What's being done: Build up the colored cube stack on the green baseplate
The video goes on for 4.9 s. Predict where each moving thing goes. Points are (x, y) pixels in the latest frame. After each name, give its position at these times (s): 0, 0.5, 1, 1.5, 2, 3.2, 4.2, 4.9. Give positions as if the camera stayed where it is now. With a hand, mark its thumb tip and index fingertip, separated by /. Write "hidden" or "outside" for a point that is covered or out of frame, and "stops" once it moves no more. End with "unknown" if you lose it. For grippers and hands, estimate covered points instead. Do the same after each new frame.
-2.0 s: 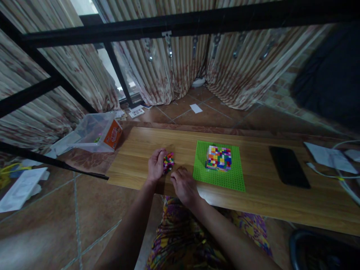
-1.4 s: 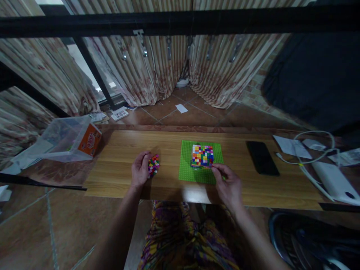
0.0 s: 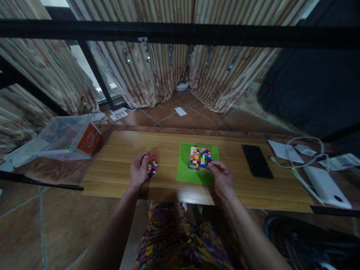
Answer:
small magenta toy brick: hidden hidden hidden (169, 173) (212, 165) (208, 163) hidden hidden
left hand: (148, 156)/(150, 154) (147, 157)/(150, 154) (148, 158)/(151, 154) (149, 158)/(152, 155) (150, 157)/(152, 154) (150, 157)/(151, 154) (144, 157)/(147, 153) (137, 155)/(143, 152)
right hand: (210, 163)/(211, 164) (175, 175)/(171, 172) (157, 158)/(153, 160) (171, 174)/(166, 173) (214, 168)/(212, 166) (210, 164)/(211, 162) (171, 182)/(167, 181) (154, 173)/(153, 174)

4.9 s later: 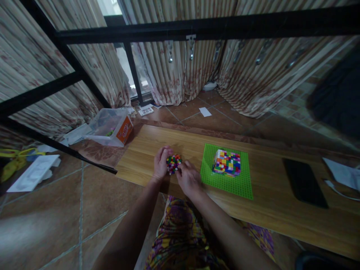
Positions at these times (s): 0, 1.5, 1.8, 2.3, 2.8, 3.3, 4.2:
small pale toy brick: hidden (225, 171) (221, 167) (221, 167) (218, 166) stops
right hand: (177, 170)/(177, 170) (228, 174)/(223, 171) (222, 169)/(218, 166) (222, 169)/(218, 168) (220, 168)/(216, 166) (220, 169)/(215, 167) (220, 170)/(214, 168)

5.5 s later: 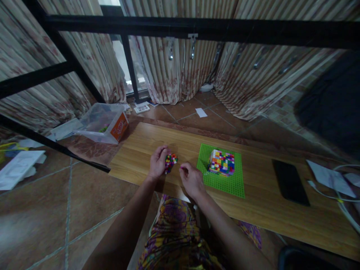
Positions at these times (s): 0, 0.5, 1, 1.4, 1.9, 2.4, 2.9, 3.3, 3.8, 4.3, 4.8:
small dark toy brick: (181, 168) (220, 170) (216, 166) (215, 166) hidden hidden hidden hidden hidden hidden hidden
small green toy brick: hidden hidden hidden hidden hidden hidden hidden hidden hidden (184, 166) (209, 172)
right hand: (181, 169)/(178, 169) (224, 172)/(217, 168) (218, 168)/(214, 167) (218, 167)/(215, 167) (219, 164)/(221, 161) (217, 164)/(220, 160) (196, 169)/(192, 165) (178, 162)/(174, 155) (180, 168)/(175, 162) (185, 167)/(182, 167) (213, 176)/(206, 171)

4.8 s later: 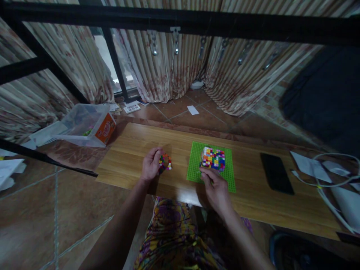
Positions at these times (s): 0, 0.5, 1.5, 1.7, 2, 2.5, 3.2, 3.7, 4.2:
small green toy brick: (200, 171) (209, 165) (211, 164) (212, 166) (210, 164) hidden hidden hidden hidden
right hand: (204, 174)/(198, 170) (211, 166)/(208, 165) (213, 167)/(211, 165) (214, 169)/(209, 165) (213, 170)/(207, 165) (214, 171)/(207, 165) (170, 171)/(166, 168) (175, 172)/(171, 173) (179, 165)/(173, 168)

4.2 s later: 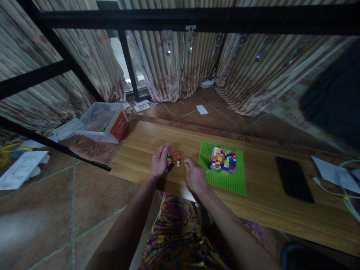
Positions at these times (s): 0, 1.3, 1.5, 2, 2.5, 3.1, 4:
small white toy brick: hidden (177, 161) (180, 161) (182, 163) (184, 164) (211, 171) (226, 170)
left hand: (167, 148)/(171, 147) (158, 146)/(166, 145) (159, 146)/(166, 145) (159, 145)/(166, 145) (160, 146)/(166, 145) (162, 146)/(167, 145) (163, 146)/(168, 145)
right hand: (188, 164)/(182, 166) (179, 161)/(176, 164) (182, 162)/(177, 160) (187, 161)/(181, 163) (184, 163)/(181, 163) (212, 173)/(210, 171) (229, 172)/(226, 168)

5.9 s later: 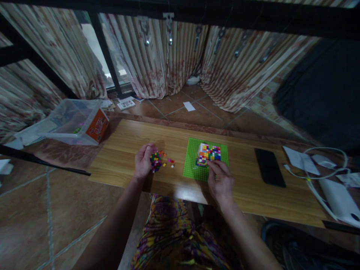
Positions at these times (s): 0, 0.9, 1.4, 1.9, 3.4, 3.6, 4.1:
small white toy brick: (172, 167) (172, 166) (200, 170) (210, 163) (209, 162) hidden hidden
right hand: (212, 168)/(205, 162) (172, 167)/(173, 168) (201, 172)/(199, 171) (212, 164)/(209, 162) (214, 171)/(207, 161) (214, 170)/(209, 160) (166, 167)/(162, 167)

